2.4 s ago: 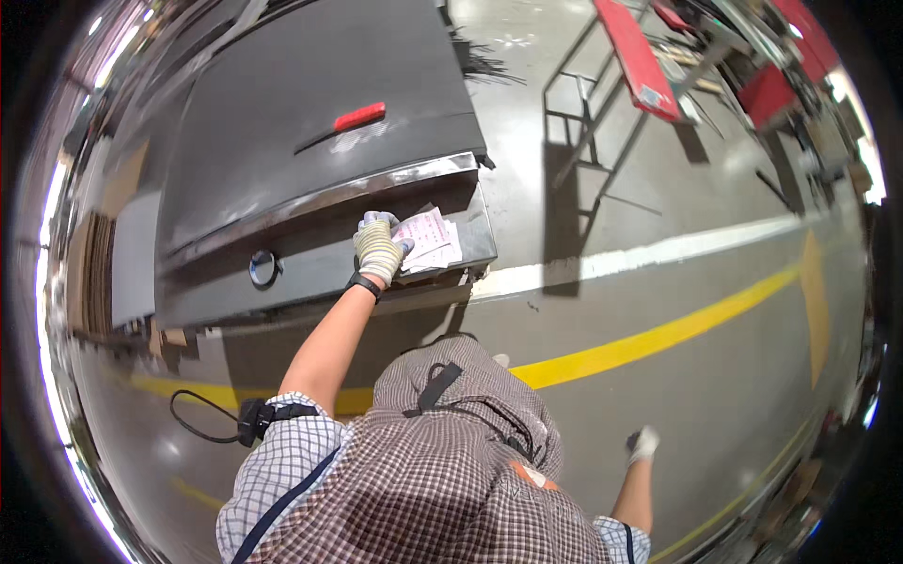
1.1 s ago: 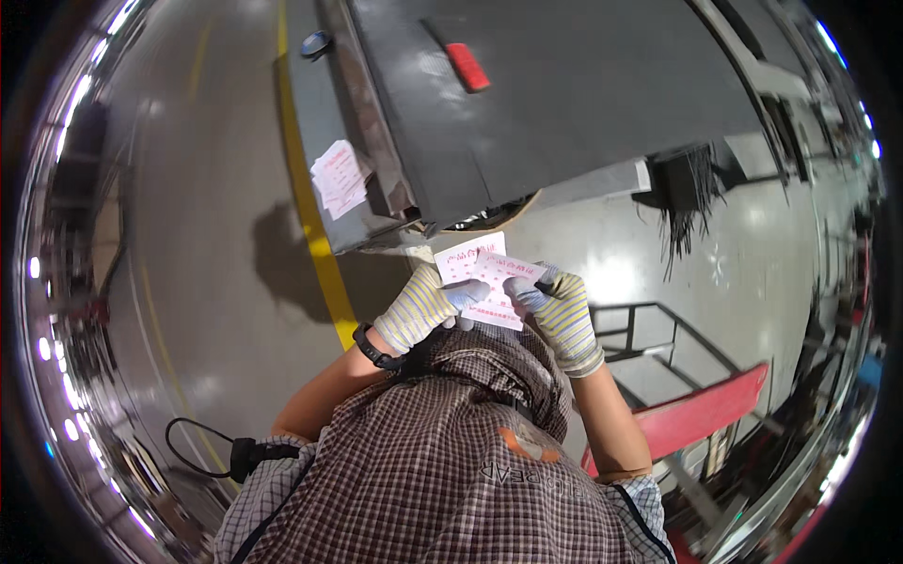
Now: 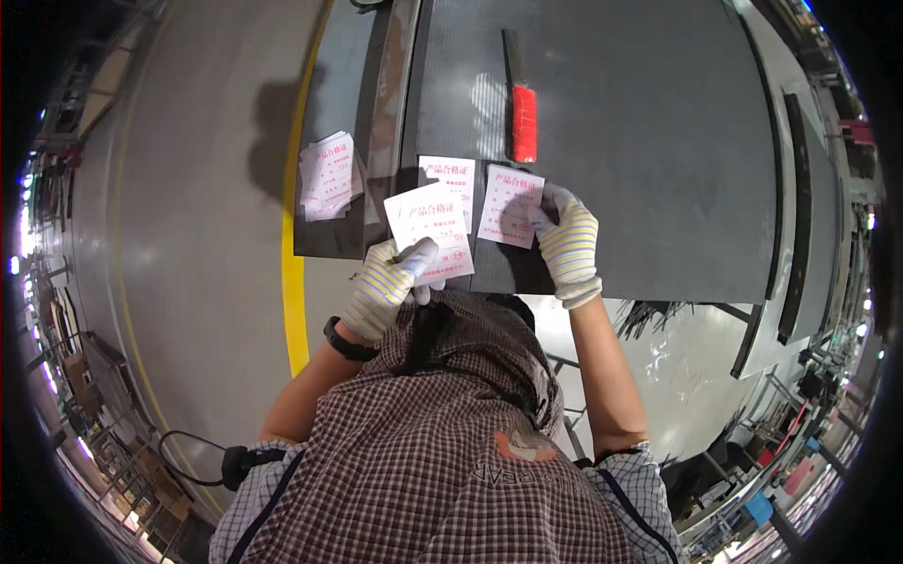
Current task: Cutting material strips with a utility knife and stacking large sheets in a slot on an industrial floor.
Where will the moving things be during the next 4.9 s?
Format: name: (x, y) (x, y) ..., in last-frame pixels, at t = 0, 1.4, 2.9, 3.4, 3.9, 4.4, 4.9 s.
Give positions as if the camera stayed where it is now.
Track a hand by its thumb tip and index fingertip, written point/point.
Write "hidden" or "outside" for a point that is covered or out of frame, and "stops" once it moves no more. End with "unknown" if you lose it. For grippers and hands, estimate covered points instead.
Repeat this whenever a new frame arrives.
pink-printed paper slip: (511, 206) (534, 208) stops
pink-printed paper slip: (430, 233) (604, 221) stops
pink-printed paper slip: hidden (600, 276) (692, 239) stops
pink-printed paper slip: hidden hidden (701, 281) (735, 249) stops
pink-printed paper slip: hidden hidden (710, 258) (739, 299) (748, 260) stops
left hand: (433, 244)/(442, 256) (610, 294)/(606, 287) (702, 280)/(688, 291) (730, 307)/(721, 298) (647, 250)/(638, 245) (326, 188)/(296, 193) (333, 175)/(313, 169)
right hand: (537, 208)/(544, 196) (644, 246)/(655, 244) (712, 285)/(713, 288) (726, 294)/(730, 280) (755, 255)/(765, 239) (730, 245)/(734, 231) (703, 254)/(708, 236)

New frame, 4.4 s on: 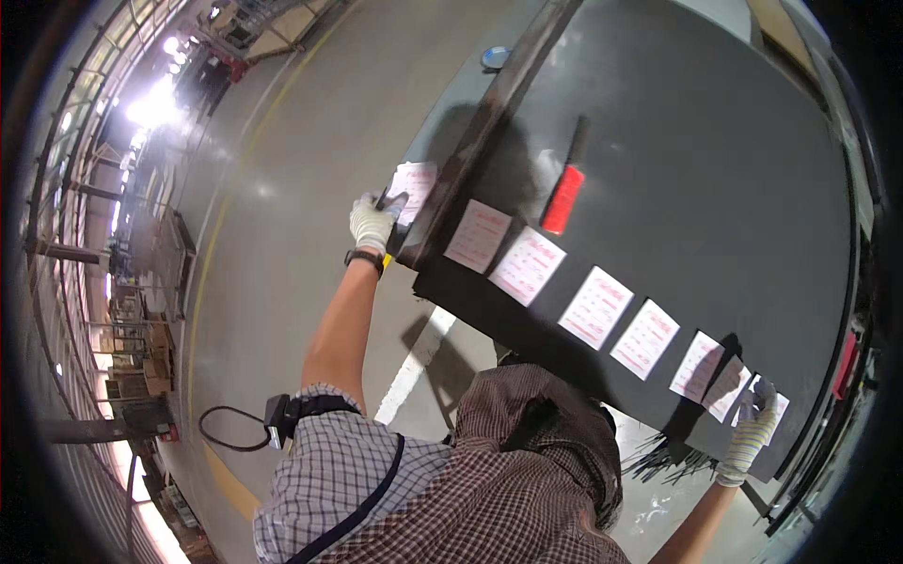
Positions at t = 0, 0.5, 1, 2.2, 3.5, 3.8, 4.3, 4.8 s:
stack of pink-printed paper slips: (412, 189) (424, 196) (397, 186) (387, 177) stops
pink-printed paper slip: (526, 265) (526, 265) (526, 265) (526, 265) (526, 265) (544, 239) (549, 269) hidden
pink-printed paper slip: (645, 338) (645, 338) (645, 338) (645, 338) (645, 338) (642, 291) hidden hidden
pink-printed paper slip: (725, 388) (725, 388) (725, 388) (701, 374) hidden hidden hidden hidden
pink-printed paper slip: (748, 402) (748, 402) (748, 402) (723, 379) hidden hidden hidden hidden
pink-printed paper slip: (773, 416) (773, 416) (773, 416) (742, 378) (706, 347) (665, 309) (637, 311) (596, 316)
left hand: (403, 202)/(381, 196) (414, 196)/(405, 186) (382, 187)/(385, 184) (693, 360)/(700, 342) (603, 250)/(605, 233) (556, 229)/(569, 197) (561, 233)/(561, 226) (470, 218)/(482, 194)
right hand: (751, 395)/(762, 381) (708, 390)/(721, 372) (723, 395)/(736, 382) (736, 378)/(745, 353) (725, 344)/(726, 335) (676, 310)/(684, 281) (654, 315)/(658, 281) (619, 323)/(624, 305)

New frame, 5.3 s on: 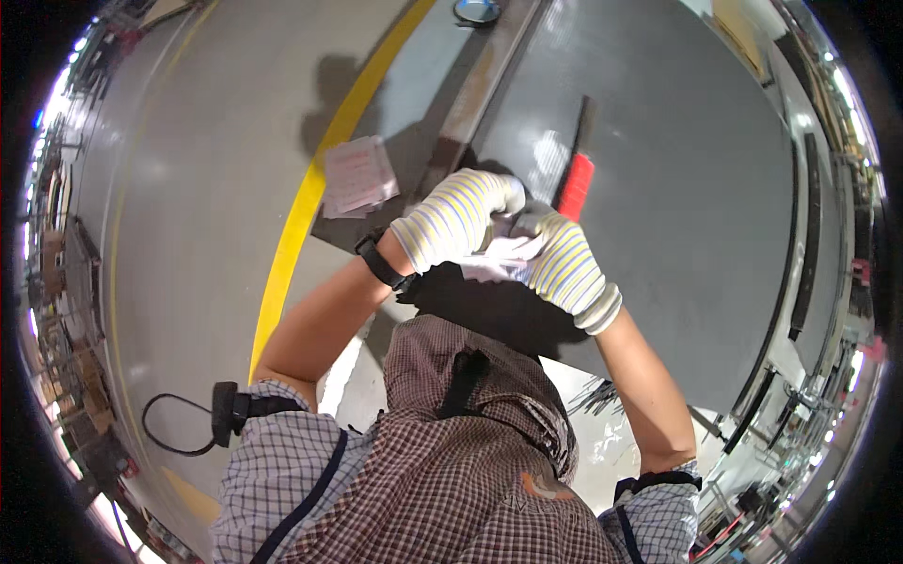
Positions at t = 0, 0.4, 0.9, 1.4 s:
stack of pink-printed paper slips: (358, 176) (358, 176) (361, 116) outside
pink-printed paper slip: (515, 250) (373, 156) hidden hidden
left hand: (501, 220)/(513, 202) (378, 173)/(375, 151) (347, 123)/(341, 111) outside
right hand: (512, 264)/(516, 237) (428, 188)/(452, 112) (587, 270)/(600, 235) (614, 333)/(623, 310)

